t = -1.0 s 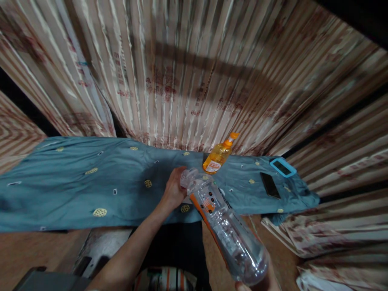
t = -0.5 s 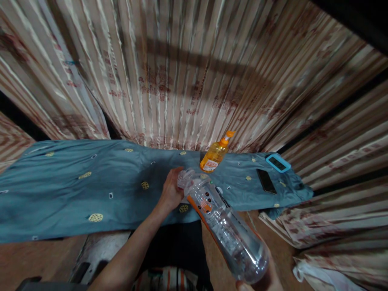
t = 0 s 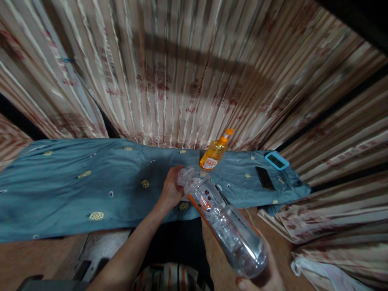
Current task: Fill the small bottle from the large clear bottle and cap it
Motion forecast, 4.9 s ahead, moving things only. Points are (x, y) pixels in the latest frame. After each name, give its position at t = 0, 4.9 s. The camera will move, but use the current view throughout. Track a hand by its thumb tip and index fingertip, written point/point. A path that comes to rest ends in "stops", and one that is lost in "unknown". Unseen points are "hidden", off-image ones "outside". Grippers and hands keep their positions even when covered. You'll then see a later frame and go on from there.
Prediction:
right hand: (236, 272)/(248, 230) (242, 260)/(250, 229)

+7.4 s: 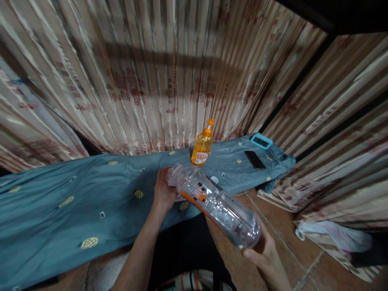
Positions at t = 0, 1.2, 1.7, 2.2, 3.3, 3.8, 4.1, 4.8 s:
large clear bottle with orange label: (217, 207) (221, 207) (223, 207) (223, 206) hidden (224, 204) stops
right hand: (242, 248)/(239, 207) (247, 246)/(245, 206) (247, 247)/(248, 207) (247, 247)/(249, 206) unknown

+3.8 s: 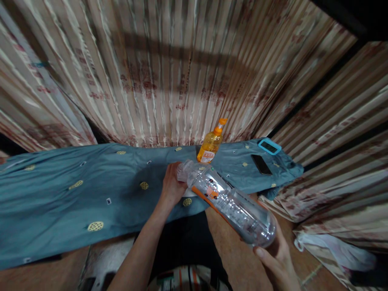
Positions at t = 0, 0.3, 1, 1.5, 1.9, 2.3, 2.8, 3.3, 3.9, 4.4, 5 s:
right hand: (253, 239)/(259, 207) (253, 240)/(259, 207) (253, 243)/(261, 210) (252, 241)/(260, 207) (252, 241)/(258, 206) (255, 242)/(262, 207) (254, 243)/(259, 208) (259, 249)/(260, 208) (262, 238)/(260, 205) stops

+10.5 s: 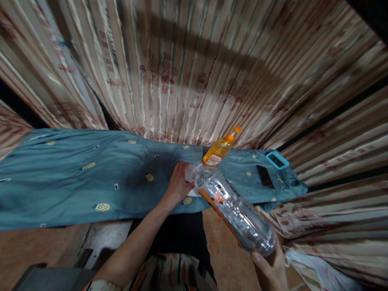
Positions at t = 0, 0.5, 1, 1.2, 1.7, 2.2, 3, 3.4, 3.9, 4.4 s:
right hand: (250, 243)/(259, 221) (252, 244)/(261, 223) (254, 251)/(260, 220) (256, 249)/(262, 220) (258, 250)/(262, 222) (259, 252)/(262, 224) (256, 253)/(259, 221) unknown

